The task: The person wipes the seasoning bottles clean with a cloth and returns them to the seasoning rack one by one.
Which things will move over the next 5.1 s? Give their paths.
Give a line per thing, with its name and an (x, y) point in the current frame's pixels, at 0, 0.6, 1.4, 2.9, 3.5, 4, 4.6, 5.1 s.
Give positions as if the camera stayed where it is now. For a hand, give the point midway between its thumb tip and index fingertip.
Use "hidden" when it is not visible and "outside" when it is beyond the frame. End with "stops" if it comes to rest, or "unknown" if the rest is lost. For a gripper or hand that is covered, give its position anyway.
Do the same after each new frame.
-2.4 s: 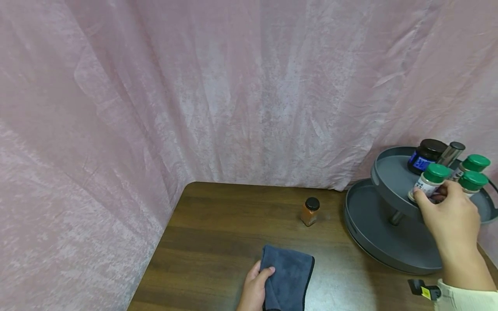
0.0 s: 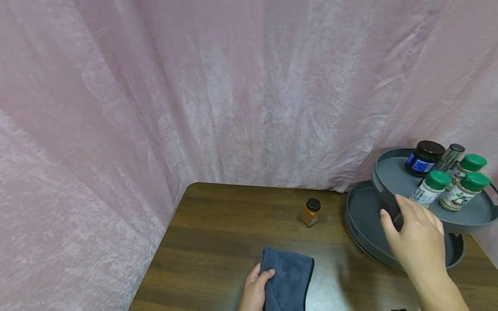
blue-gray cloth: (287, 280) (286, 280) (286, 280) (275, 240) (272, 231) (272, 224) (271, 220) (271, 216)
left hand: (272, 266) (272, 266) (271, 266) (262, 226) (258, 216) (258, 211) (258, 208) (259, 205)
right hand: (387, 202) (409, 216) (437, 222) (314, 213) (310, 212) (308, 213) (308, 213) (303, 208)

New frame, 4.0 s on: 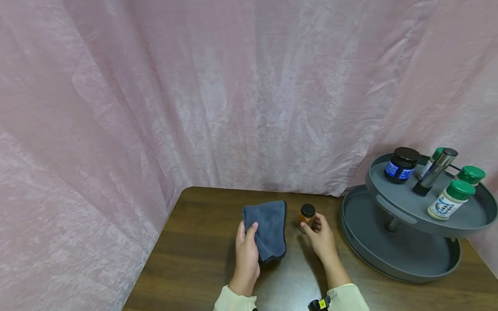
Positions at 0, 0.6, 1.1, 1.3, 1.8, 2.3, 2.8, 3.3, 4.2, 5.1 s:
orange spice jar with black lid: (306, 217) (306, 217) (302, 215) (294, 216) (284, 222) (287, 220) (284, 227) (283, 224) (280, 232) (286, 228)
left hand: (253, 216) (252, 213) (254, 210) (255, 210) (259, 213) (262, 214) (265, 216) (258, 212) (259, 213) (262, 212)
right hand: (304, 217) (304, 218) (299, 213) (292, 215) (281, 223) (281, 219) (276, 226) (275, 223) (272, 229) (278, 224)

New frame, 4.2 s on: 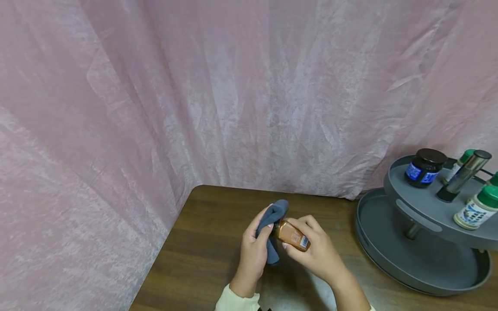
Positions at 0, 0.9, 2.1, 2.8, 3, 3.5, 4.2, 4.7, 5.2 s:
orange spice jar with black lid: (292, 235) (297, 231) (310, 217) (290, 228) (298, 222) (300, 218) (294, 223) (307, 215) (287, 228)
blue-gray cloth: (272, 225) (276, 224) (291, 229) (275, 221) (282, 224) (285, 226) (276, 221) (292, 228) (272, 218)
left hand: (269, 214) (273, 213) (294, 226) (275, 215) (283, 219) (285, 219) (278, 216) (292, 223) (272, 213)
right hand: (283, 231) (289, 226) (306, 212) (288, 223) (296, 216) (301, 210) (289, 218) (306, 210) (285, 222)

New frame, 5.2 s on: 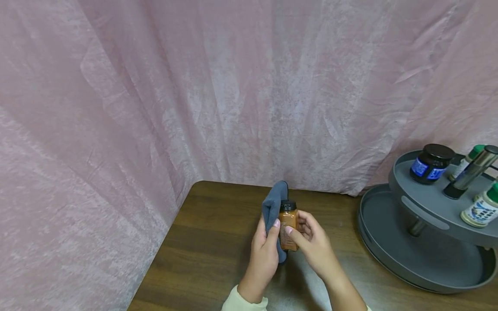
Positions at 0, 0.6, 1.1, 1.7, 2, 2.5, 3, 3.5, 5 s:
orange spice jar with black lid: (289, 225) (312, 211) (299, 216) (296, 221) (305, 214) (299, 216) (296, 219) (310, 210) (295, 220)
blue-gray cloth: (274, 215) (294, 226) (283, 220) (278, 217) (287, 222) (282, 222) (279, 218) (292, 219) (280, 218)
left hand: (274, 210) (294, 220) (282, 214) (279, 212) (288, 217) (283, 215) (280, 213) (291, 219) (277, 210)
right hand: (287, 218) (310, 206) (302, 207) (290, 214) (303, 207) (297, 210) (295, 214) (309, 206) (294, 212)

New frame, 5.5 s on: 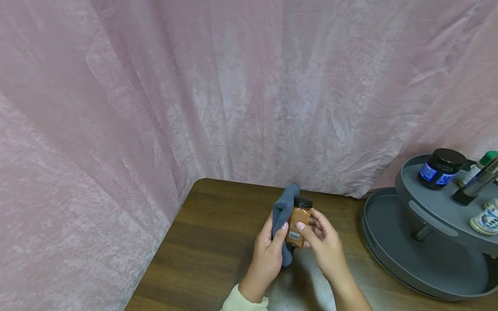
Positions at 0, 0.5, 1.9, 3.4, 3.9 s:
orange spice jar with black lid: (299, 222) (320, 210) (320, 211) (303, 220) (313, 215)
blue-gray cloth: (283, 219) (294, 229) (297, 239) (282, 231) (292, 239)
left hand: (283, 212) (293, 218) (290, 223) (273, 212) (281, 218)
right hand: (300, 214) (320, 208) (318, 211) (304, 218) (312, 215)

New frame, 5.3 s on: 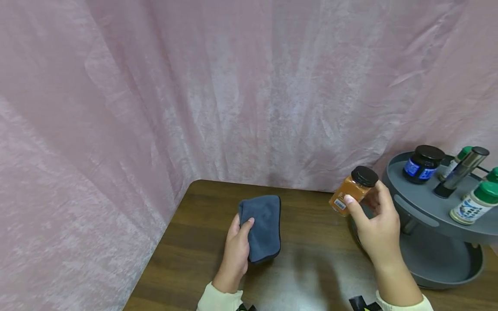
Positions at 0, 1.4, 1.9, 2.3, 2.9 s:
orange spice jar with black lid: (352, 191) (429, 172) (427, 180) (427, 182) hidden
blue-gray cloth: (261, 227) (228, 227) (243, 234) (248, 243) hidden
left hand: (251, 211) (226, 217) (250, 237) (256, 256) unknown
right hand: (352, 186) (432, 169) (428, 179) (427, 182) unknown

